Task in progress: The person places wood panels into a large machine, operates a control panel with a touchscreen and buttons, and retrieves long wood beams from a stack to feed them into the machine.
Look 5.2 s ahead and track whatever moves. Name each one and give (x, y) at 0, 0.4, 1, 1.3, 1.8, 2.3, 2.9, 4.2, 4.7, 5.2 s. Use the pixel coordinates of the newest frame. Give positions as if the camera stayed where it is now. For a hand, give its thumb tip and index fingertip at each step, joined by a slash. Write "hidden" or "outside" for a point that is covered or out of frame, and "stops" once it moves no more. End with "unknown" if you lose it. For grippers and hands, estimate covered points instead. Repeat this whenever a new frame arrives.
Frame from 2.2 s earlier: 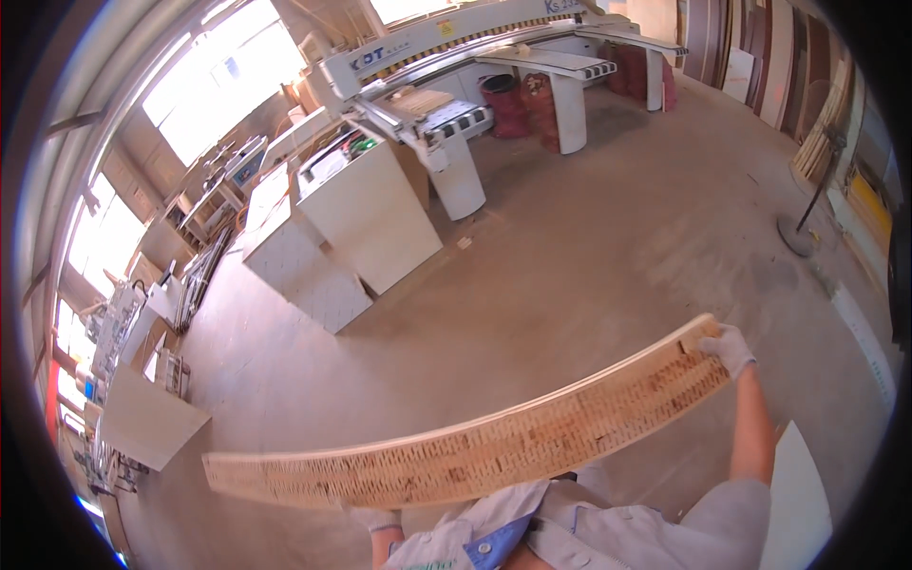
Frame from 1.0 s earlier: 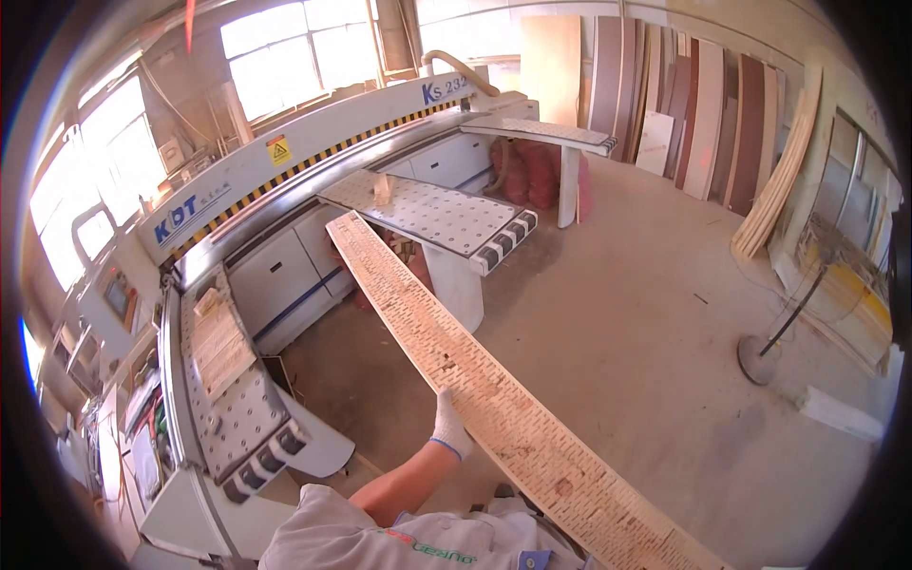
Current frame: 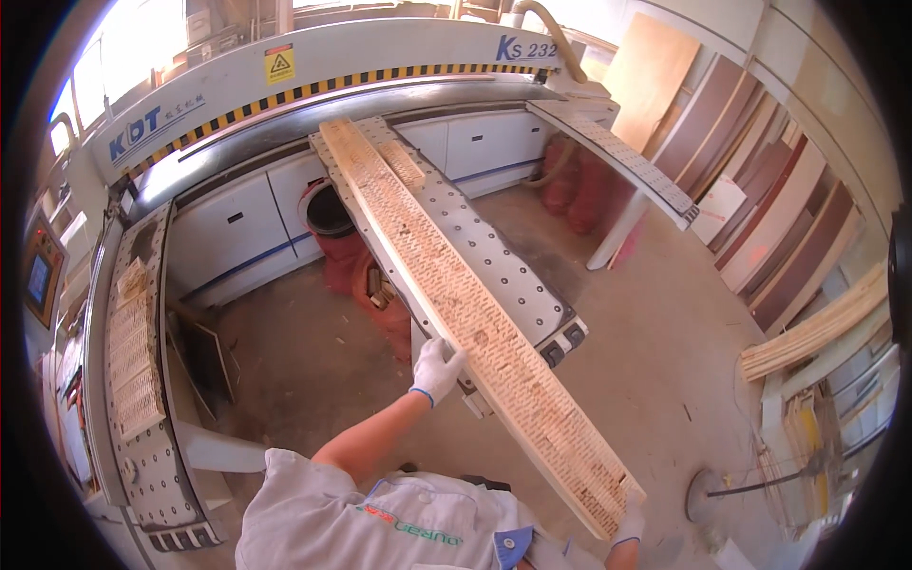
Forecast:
long slotted wood plank: (449, 292) (461, 304) (465, 307) (439, 303) (319, 279) (213, 258) (198, 214) (178, 221) (171, 213) (172, 208)
long slotted wood plank: hidden hidden hidden hidden hidden hidden (192, 248) (139, 238) (141, 229) (154, 223)
left hand: (463, 352)/(444, 342) (493, 387)/(473, 382) (488, 360)/(492, 355) (470, 359)/(471, 356) (365, 342)/(370, 335) (277, 347)/(301, 337) (220, 276)/(232, 287) (154, 310)/(155, 315) (151, 290)/(151, 296) (165, 265)/(168, 271)
right hand: (636, 498)/(629, 498) (630, 482)/(639, 477) (639, 485)/(628, 481) (628, 470)/(615, 465) (561, 432)/(547, 427) (368, 336)/(364, 336) (288, 273)/(285, 279) (209, 260)/(217, 275) (191, 249)/(200, 258) (178, 226)/(185, 234)

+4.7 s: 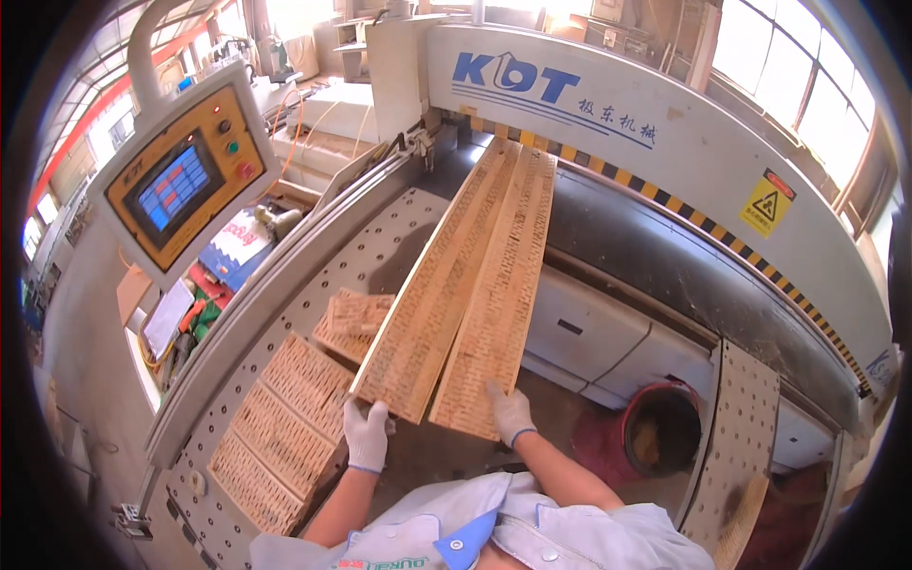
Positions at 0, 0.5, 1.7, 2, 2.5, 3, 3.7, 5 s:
long slotted wood plank: (502, 278) (508, 254) (489, 178) (492, 174) (503, 170) (505, 164) (501, 162) (496, 161)
long slotted wood plank: (435, 271) (464, 257) (448, 177) (449, 178) (462, 174) (467, 160) stops
left hand: (380, 399)/(375, 397) (433, 356)/(433, 359) (425, 210)/(404, 207) (449, 218)/(420, 215) (486, 200)/(456, 193) (492, 174)/(468, 160) (494, 177)/(471, 161) (460, 187)/(460, 169)
right hand: (489, 381)/(490, 389) (497, 313)/(497, 320) (476, 221)/(488, 243) (499, 206)/(513, 202) (521, 184)/(528, 180) (511, 170)/(521, 174) (505, 176)/(530, 169) (496, 206)/(515, 179)

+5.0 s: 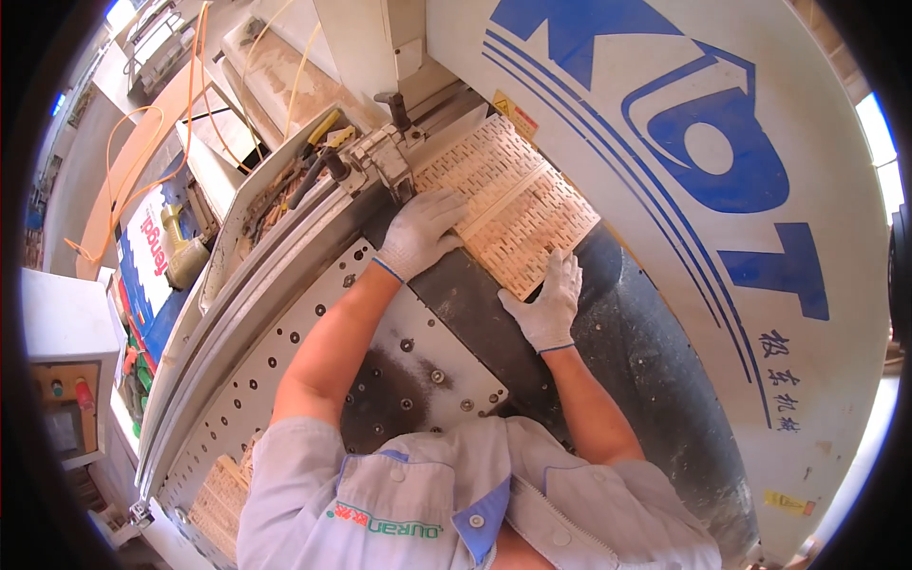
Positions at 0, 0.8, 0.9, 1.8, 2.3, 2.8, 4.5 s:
long slotted wood plank: (533, 235) (536, 245) (545, 247) (518, 252) stops
small narrow wood offcut: (278, 480) (278, 480) (278, 480) (279, 488) (256, 410) stops
square slotted wood piece: (267, 491) (267, 491) (267, 491) (267, 481) (255, 404) stops
short slotted wood board: (222, 529) (222, 529) (222, 529) (222, 529) (222, 529) (224, 531) (210, 487)
left hand: (454, 242)/(463, 210) (216, 309)/(179, 290) (146, 346)/(104, 346) (328, 492)/(267, 486) (291, 451)/(243, 457) (249, 539)/(241, 553) (243, 523)/(238, 516)
right hand: (506, 293)/(559, 249) (512, 287)/(544, 258) (530, 282)/(567, 256) (523, 258)/(563, 233) (518, 252)/(553, 225) (396, 370)/(394, 329) (252, 524)/(244, 501)

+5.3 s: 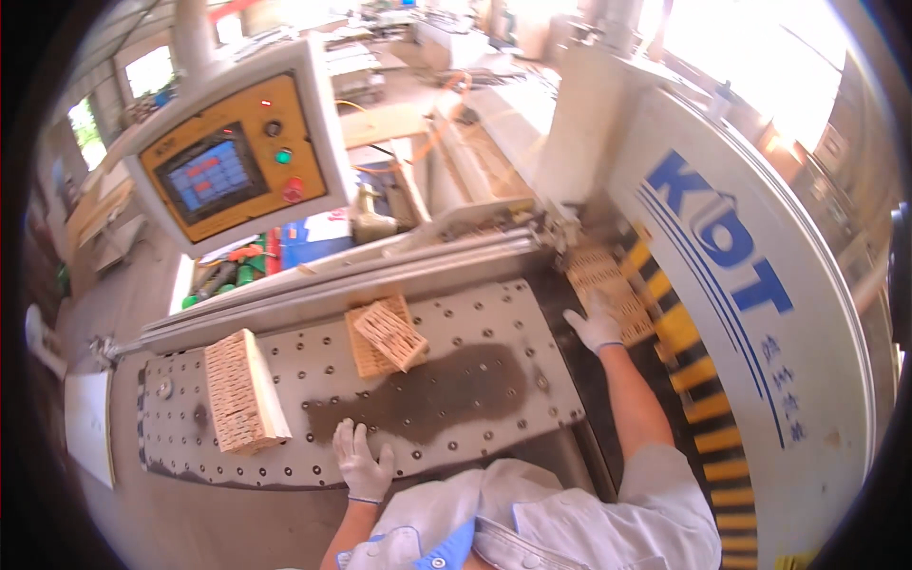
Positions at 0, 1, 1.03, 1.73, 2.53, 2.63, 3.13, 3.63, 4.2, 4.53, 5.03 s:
long slotted wood plank: (624, 313) (624, 313) (624, 313) (624, 313) (624, 313) (624, 313) (624, 313) (624, 313) (624, 313) (624, 313) (648, 301)
short slotted wood board: hidden hidden hidden hidden (598, 294) (575, 321) (485, 404) (270, 401) hidden hidden hidden
short slotted wood board: hidden hidden hidden hidden (632, 340) (623, 358) (554, 398) (358, 399) (224, 377) stops
left hand: (384, 450)/(361, 428) (370, 441)/(346, 431) (370, 441)/(346, 431) (371, 440)/(349, 432) (373, 442)/(351, 432) (387, 437)/(365, 425) (481, 429)/(445, 395) (256, 425)/(238, 395) (183, 430)/(182, 415) (373, 440)/(364, 417) (485, 415)/(483, 387)
right hand: (567, 313)/(594, 288) (578, 290)/(603, 263) (578, 291)/(603, 263) (578, 291)/(603, 264) (584, 332)/(603, 298) (570, 374)/(582, 331) (567, 404)/(580, 377) (409, 397)/(397, 358) (312, 381)/(319, 367) (561, 320)/(569, 314) (628, 282)/(651, 276)

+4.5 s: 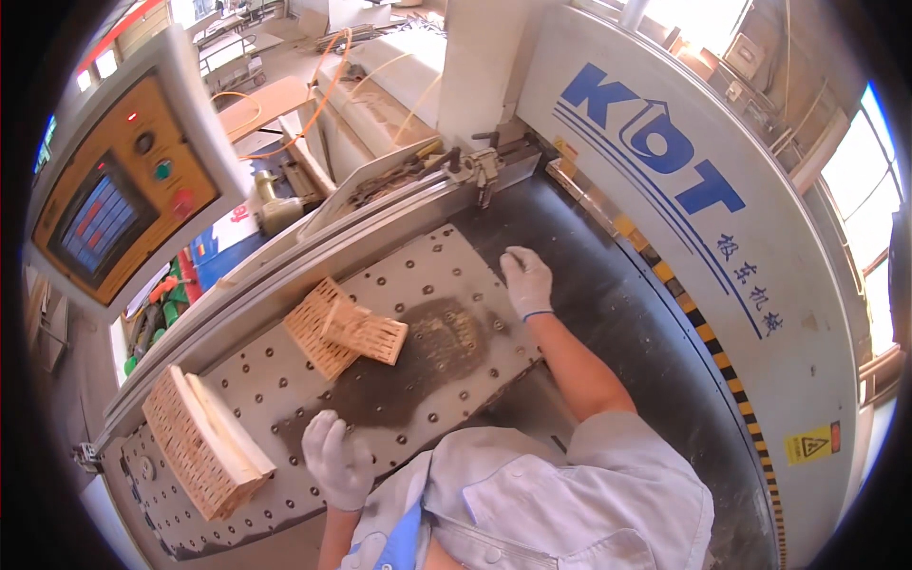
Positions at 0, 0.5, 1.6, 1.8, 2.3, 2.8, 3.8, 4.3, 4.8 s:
long slotted wood plank: (606, 221) (586, 215) (580, 228) (583, 229) (571, 235) (574, 234) (568, 240) (572, 239) (578, 243)
long slotted wood plank: (567, 182) hidden (540, 191) (542, 194) (536, 192) (535, 193) (533, 199) stops
left hand: (355, 441)/(337, 421) (455, 374)/(444, 347) (463, 355)/(453, 330) (504, 288)/(504, 262) (509, 259)/(514, 211) (507, 245)/(511, 214) (507, 245)/(512, 215) (506, 243)/(510, 216) (496, 244)/(495, 212)
right hand: (504, 257)/(510, 249) (559, 204)/(582, 194) (497, 239)/(534, 218) (499, 246)/(526, 224) (574, 242)/(601, 239) (572, 245)/(598, 244) (578, 239)/(587, 246) (577, 239)/(586, 247) (568, 268)/(588, 257)

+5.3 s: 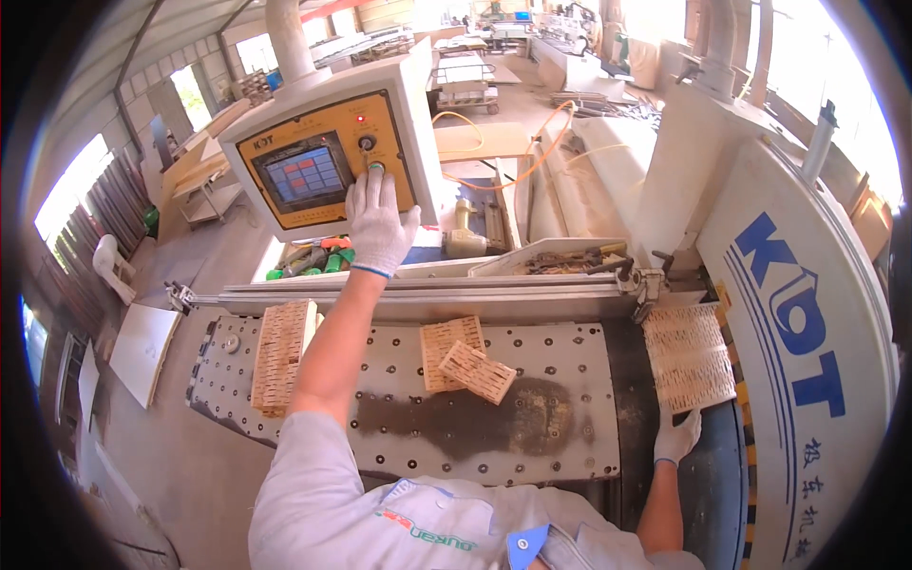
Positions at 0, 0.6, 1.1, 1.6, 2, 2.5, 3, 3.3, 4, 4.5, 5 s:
small narrow wood offcut: (477, 372) (478, 367) (440, 330) (372, 456) outside hidden hidden hidden hidden hidden hidden
square slotted wood piece: (450, 351) (450, 351) (450, 351) (450, 351) (450, 351) (452, 362) (508, 384) (508, 390) (493, 360) stops
left hand: (413, 210)/(386, 178) (488, 389)/(488, 343) (446, 361)/(415, 323) (386, 486)/(354, 471) outside (382, 565)/outside (431, 415)/(415, 396) (448, 416)/(437, 396) (462, 386)/(454, 366) (470, 387)/(453, 364) (474, 406)/(456, 386)
right hand: (668, 406)/(700, 404) (657, 406)/(697, 400) (659, 403)/(699, 396) (569, 395)/(593, 358) (453, 362)/(450, 327) (478, 399)/(471, 367) (544, 424)/(566, 399) (546, 422)/(572, 402) (651, 358)/(681, 334) (650, 354)/(679, 331) (652, 346)/(681, 326)

